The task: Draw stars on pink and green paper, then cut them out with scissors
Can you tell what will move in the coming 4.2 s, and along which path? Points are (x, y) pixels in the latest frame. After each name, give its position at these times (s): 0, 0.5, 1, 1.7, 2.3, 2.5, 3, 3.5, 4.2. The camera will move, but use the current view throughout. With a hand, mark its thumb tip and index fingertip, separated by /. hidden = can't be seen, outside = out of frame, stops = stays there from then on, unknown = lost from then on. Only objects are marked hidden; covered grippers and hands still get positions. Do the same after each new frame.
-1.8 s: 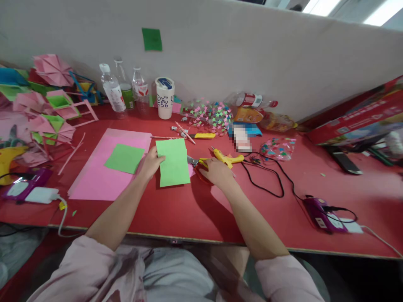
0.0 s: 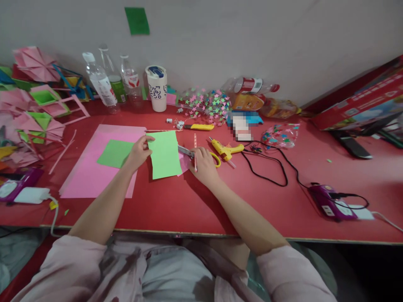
light green paper sheet: (165, 154) (156, 144) (180, 158) stops
pink patterned pencil: (195, 152) (204, 148) (200, 166) stops
left hand: (151, 151)/(153, 139) (142, 144)/(139, 132) (169, 164)/(171, 146) (170, 169)/(174, 150) stops
right hand: (191, 160)/(189, 154) (198, 158)/(196, 148) (185, 164)/(188, 162) (178, 172)/(181, 172) (178, 173)/(180, 174) (177, 173)/(181, 175) (177, 172)/(181, 173) (178, 171)/(181, 172) (181, 173)/(184, 173)

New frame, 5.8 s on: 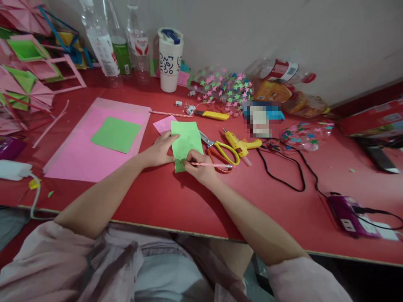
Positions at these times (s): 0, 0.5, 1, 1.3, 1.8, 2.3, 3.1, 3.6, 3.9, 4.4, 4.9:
pink patterned pencil: (208, 165) (209, 165) (208, 166) (207, 167) (217, 157) (211, 161) (209, 163) (209, 162) (209, 162) (212, 161) (213, 159)
right hand: (186, 163)/(190, 165) (186, 164)/(190, 165) (184, 166)/(189, 168) (184, 167)/(187, 169) (191, 150)/(194, 157) (184, 160)/(188, 162) (184, 166)/(188, 168) (184, 163)/(188, 166) (183, 161)/(188, 164) (187, 164)/(192, 165) (188, 165)/(193, 166)

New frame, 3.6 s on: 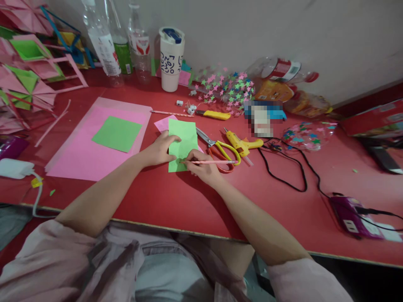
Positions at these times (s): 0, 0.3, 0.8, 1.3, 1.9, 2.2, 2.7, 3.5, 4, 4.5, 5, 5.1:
pink patterned pencil: (210, 162) (210, 162) (213, 161) (214, 159) (211, 162) (208, 164) (207, 165) (211, 164) (210, 166) (209, 167) (217, 160) (218, 156)
right hand: (185, 162)/(189, 165) (184, 161)/(189, 164) (188, 163)/(193, 164) (189, 164)/(194, 165) (186, 165)/(190, 166) (182, 164)/(187, 166) (183, 164)/(188, 167) (189, 163)/(193, 164) (186, 165)/(192, 166) (185, 167)/(189, 169) (190, 153)/(194, 159) (192, 150)/(194, 158)

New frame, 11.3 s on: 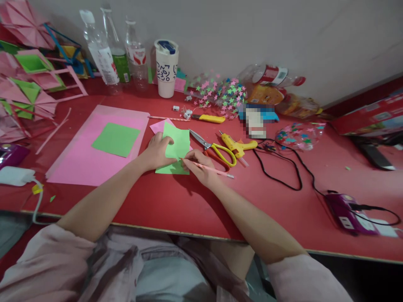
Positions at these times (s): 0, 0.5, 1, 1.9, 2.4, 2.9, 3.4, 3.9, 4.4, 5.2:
right hand: (184, 160)/(186, 162) (188, 165)/(192, 166) (188, 168)/(192, 168) (189, 165)/(193, 165) (191, 168)/(195, 167) (188, 167)/(194, 166) (185, 166)/(190, 167) (186, 166)/(191, 167) (190, 164)/(195, 166) (187, 169)/(191, 170)

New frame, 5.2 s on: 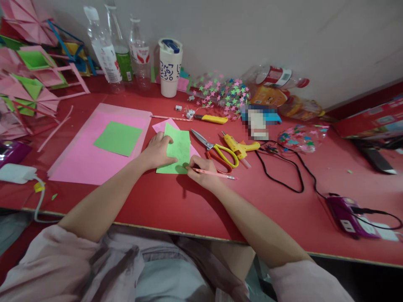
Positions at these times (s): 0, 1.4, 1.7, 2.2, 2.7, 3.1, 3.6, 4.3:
light green paper sheet: (175, 150) (168, 140) (166, 139) (171, 147) (171, 146) (173, 145) (169, 135) (185, 145)
pink patterned pencil: (212, 174) (221, 131) (212, 136) (200, 128) (205, 131) stops
scissors with yellow and red handles: (213, 149) (213, 149) (213, 149) (213, 149) (215, 147) (214, 150) (212, 152) (226, 150)
left hand: (175, 159)/(172, 145) (158, 140)/(164, 128) (158, 140)/(162, 128) (162, 144)/(168, 134) (161, 144)/(168, 133) (167, 144)/(166, 127) (165, 138)/(160, 126) (179, 144)/(176, 131)
right hand: (189, 169)/(194, 171) (201, 146)/(201, 154) (216, 142)/(212, 139) (211, 136)/(207, 138) (216, 151)/(213, 150) (218, 160)/(216, 151) (220, 162)/(215, 151) (211, 150)/(213, 157)

